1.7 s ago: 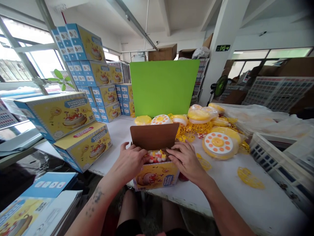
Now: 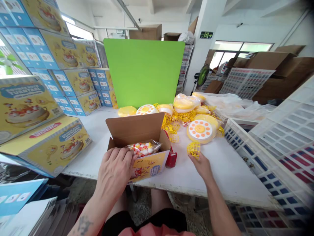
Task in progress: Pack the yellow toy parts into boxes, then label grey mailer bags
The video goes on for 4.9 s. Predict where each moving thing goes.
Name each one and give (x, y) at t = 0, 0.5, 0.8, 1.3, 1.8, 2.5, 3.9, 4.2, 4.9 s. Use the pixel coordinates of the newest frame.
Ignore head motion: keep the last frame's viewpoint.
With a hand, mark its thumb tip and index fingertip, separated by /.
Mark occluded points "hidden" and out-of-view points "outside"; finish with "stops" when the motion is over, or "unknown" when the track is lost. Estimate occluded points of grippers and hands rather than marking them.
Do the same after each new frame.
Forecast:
yellow and blue toy box: (140, 152) (139, 155) (139, 155) (139, 155) (139, 155) (140, 158) (142, 159) (141, 160) (144, 158)
yellow plastic scoop baskets: (194, 150) (194, 214) (171, 169) (175, 167) (194, 160) (159, 137) (154, 151) hidden hidden
clear bag of small colored balls: (143, 148) (143, 148) (143, 148) (143, 148) (155, 144) (148, 140) hidden hidden hidden
left hand: (136, 156)/(134, 153) outside/(187, 192) (166, 184)/(171, 177) (157, 182)/(166, 169) (150, 151)/(152, 137) (132, 140)/(139, 139) (115, 145)/(119, 142) (119, 140)/(125, 140) (133, 143)/(135, 138)
right hand: (190, 154)/(190, 153) outside/(193, 208) (186, 191)/(177, 150) (170, 179)/(180, 149) (183, 180)/(207, 146) (153, 146)/(149, 122) (159, 136)/(159, 132) (164, 135)/(156, 137) (144, 118)/(136, 115)

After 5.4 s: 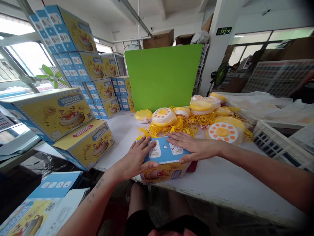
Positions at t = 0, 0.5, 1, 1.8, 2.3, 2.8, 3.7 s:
yellow and blue toy box: (165, 161) (164, 161) (163, 160) (164, 152) stops
strip of clear tape: hidden hidden hidden (195, 157) (192, 153) (187, 153) (174, 153)
left hand: (158, 163)/(156, 142) (158, 159)/(161, 145) (150, 167)/(153, 147) (161, 161)/(167, 149) (163, 160)/(168, 150) (162, 162)/(169, 150) (169, 155)/(171, 152)
right hand: (179, 163)/(165, 140) (177, 157)/(166, 143) (177, 160)/(166, 143) (198, 153)/(195, 148) (192, 153)/(191, 156) unknown

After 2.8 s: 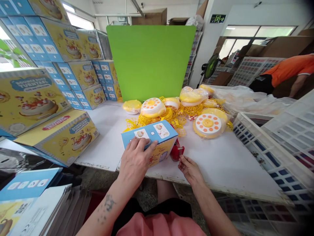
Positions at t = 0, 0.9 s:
strip of clear tape: (174, 144) (161, 145)
left hand: (148, 154)/(156, 142) (155, 147)/(157, 144)

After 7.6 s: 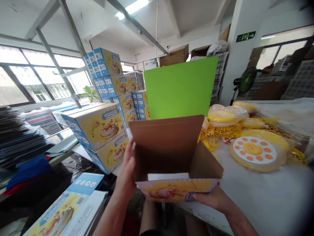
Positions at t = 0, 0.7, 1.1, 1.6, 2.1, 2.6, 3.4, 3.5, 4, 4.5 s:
yellow and blue toy box: (173, 167) (175, 170) (177, 172) (178, 171) (177, 170) (174, 166) (173, 161) stops
left hand: (135, 156)/(133, 140) (155, 157)/(149, 141) (147, 152)/(153, 152) (164, 178)/(166, 151) (162, 166)/(171, 154) (157, 171)/(160, 156) (171, 161)/(177, 155) (171, 161)/(177, 155) (171, 161)/(177, 155) (174, 162)/(177, 157)
right hand: (192, 198)/(182, 184) (198, 156)/(196, 140) (205, 155)/(200, 156) (196, 176)/(187, 155) (193, 168)/(182, 156) (196, 164)/(189, 153) (218, 166)/(218, 163) (218, 172)/(217, 173) (218, 177)/(218, 180) unknown

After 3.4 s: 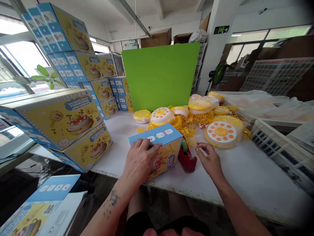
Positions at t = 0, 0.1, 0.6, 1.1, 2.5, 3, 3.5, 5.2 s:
yellow and blue toy box: (157, 151) (157, 150) (157, 149) (158, 150) (158, 150) (161, 159) (138, 168) (140, 161)
left hand: (155, 151)/(161, 144) (155, 150)/(161, 144) (155, 151)/(160, 144) (158, 151)/(161, 145) (156, 151)/(160, 146) (123, 156)/(118, 144) (28, 187)/(81, 185) (140, 175)/(143, 167)
right hand: (196, 149)/(196, 146) (196, 154)/(195, 155) (196, 158)/(195, 160) unknown

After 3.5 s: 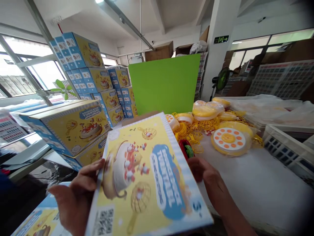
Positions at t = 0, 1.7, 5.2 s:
yellow and white turntable toy: (171, 123) hidden (163, 160)
left hand: (51, 188)/(93, 189) (146, 183)/(148, 174) unknown

